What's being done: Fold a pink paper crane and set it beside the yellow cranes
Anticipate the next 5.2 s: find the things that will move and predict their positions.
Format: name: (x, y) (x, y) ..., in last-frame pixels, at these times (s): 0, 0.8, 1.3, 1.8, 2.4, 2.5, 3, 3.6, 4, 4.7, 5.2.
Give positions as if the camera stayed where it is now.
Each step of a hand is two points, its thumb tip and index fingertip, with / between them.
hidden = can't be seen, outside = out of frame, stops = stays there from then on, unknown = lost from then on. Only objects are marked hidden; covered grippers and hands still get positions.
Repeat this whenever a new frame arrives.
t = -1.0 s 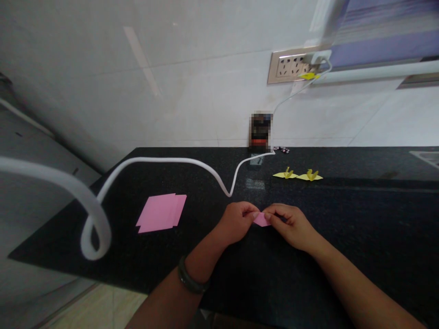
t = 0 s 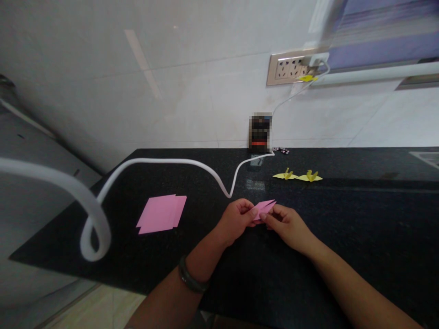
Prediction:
pink folded origami paper: (261, 211) (258, 210) (262, 216) (265, 217) (265, 222) (265, 222) (264, 219) stops
left hand: (260, 211)/(257, 213) (260, 213)/(258, 208) (263, 215)/(263, 215) (265, 218)/(264, 218) (264, 220)/(265, 219) (264, 220)/(265, 219) (264, 216)/(264, 217) (264, 216)/(264, 217) (264, 216)/(262, 218) (263, 217)/(262, 219) (259, 218)/(267, 216)
right hand: (263, 216)/(264, 221) (263, 214)/(263, 211) (269, 214)/(263, 215) (268, 215)/(261, 215) (270, 221)/(263, 223) (270, 221)/(263, 222) (268, 217)/(263, 218) (266, 216)/(263, 219) (267, 216)/(264, 220) (268, 216)/(266, 221) (271, 214)/(269, 219)

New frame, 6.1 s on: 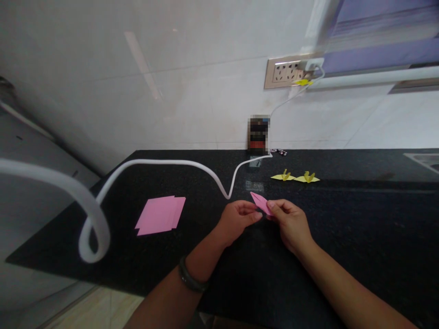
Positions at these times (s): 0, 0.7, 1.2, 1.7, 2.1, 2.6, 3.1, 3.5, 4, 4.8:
pink folded origami paper: (262, 204) (255, 210) (255, 209) (255, 210) (255, 209) (255, 209) (257, 210) stops
left hand: (261, 216)/(260, 208) (254, 208)/(253, 213) (255, 205)/(257, 214) (254, 206)/(256, 213) (253, 205)/(255, 213) (254, 205)/(255, 212) (255, 208)/(256, 212) (256, 212)/(259, 211) (255, 211)/(255, 211) (253, 209)/(254, 209)
right hand: (269, 205)/(267, 207) (259, 214)/(259, 220) (263, 212)/(258, 219) (261, 213)/(260, 215) (262, 213)/(257, 216) (261, 215)/(256, 215) (263, 214)/(258, 214) (263, 212)/(263, 212) (264, 212)/(263, 214) (262, 213)/(260, 216)

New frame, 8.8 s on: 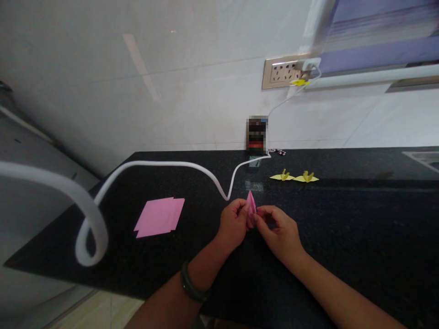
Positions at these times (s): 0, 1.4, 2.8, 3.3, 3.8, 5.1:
left hand: (249, 206)/(253, 212) (258, 212)/(259, 215) (257, 211)/(258, 215) (260, 214)/(260, 216) (260, 216)/(259, 218) (257, 215)/(254, 219)
right hand: (259, 217)/(256, 214) (264, 214)/(260, 214) (262, 216)/(259, 216) (261, 215)/(261, 215) (261, 216)/(261, 221) (259, 215)/(258, 218)

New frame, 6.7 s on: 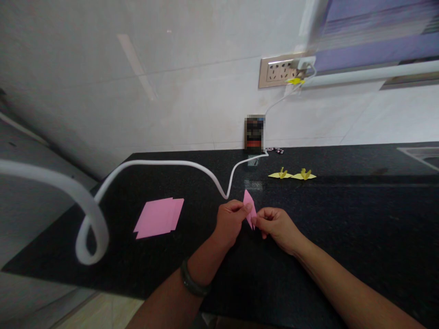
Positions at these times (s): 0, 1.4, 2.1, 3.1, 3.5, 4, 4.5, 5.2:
pink folded origami paper: (250, 209) (251, 208) (249, 208) (258, 213) (258, 215) (260, 214) (260, 215) (262, 218)
left hand: (251, 206)/(248, 218) (251, 206)/(251, 218) (249, 204)/(250, 215) (258, 212)/(260, 212) (257, 211)/(260, 212) (259, 211)/(265, 213) (260, 212)/(265, 220) (262, 214)/(266, 226)
right hand: (254, 219)/(259, 226) (252, 215)/(255, 225) (254, 212)/(252, 217) (263, 209)/(262, 215) (265, 208)/(258, 203) (265, 208)/(261, 209) (264, 208)/(261, 212) (263, 210)/(264, 215)

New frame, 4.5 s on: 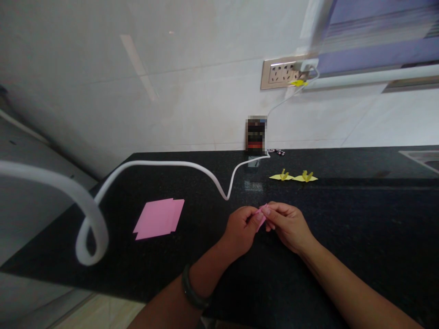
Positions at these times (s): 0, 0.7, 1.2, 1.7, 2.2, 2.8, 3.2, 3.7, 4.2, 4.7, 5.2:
pink folded origami paper: (261, 218) (263, 220) (263, 219) (263, 220) (264, 222) (263, 222) (264, 223) (262, 227) (261, 226) (261, 218) (261, 216)
left hand: (262, 215)/(266, 222) (264, 216)/(268, 229) (264, 217)/(269, 228) (265, 220)/(263, 229) (267, 223)/(265, 232) (264, 220)/(265, 230) (266, 221)/(266, 231) (266, 221)/(266, 230) (267, 223)/(264, 234) (265, 225)/(263, 233) (262, 218)/(263, 231)
right hand: (265, 211)/(262, 214) (265, 212)/(266, 217) (272, 204)/(268, 219) (269, 208)/(267, 213) (264, 214)/(268, 221) (266, 211)/(261, 215) (266, 212)/(265, 221) (264, 212)/(264, 217) (263, 214)/(263, 221) (265, 209)/(265, 217) (268, 207)/(267, 212)

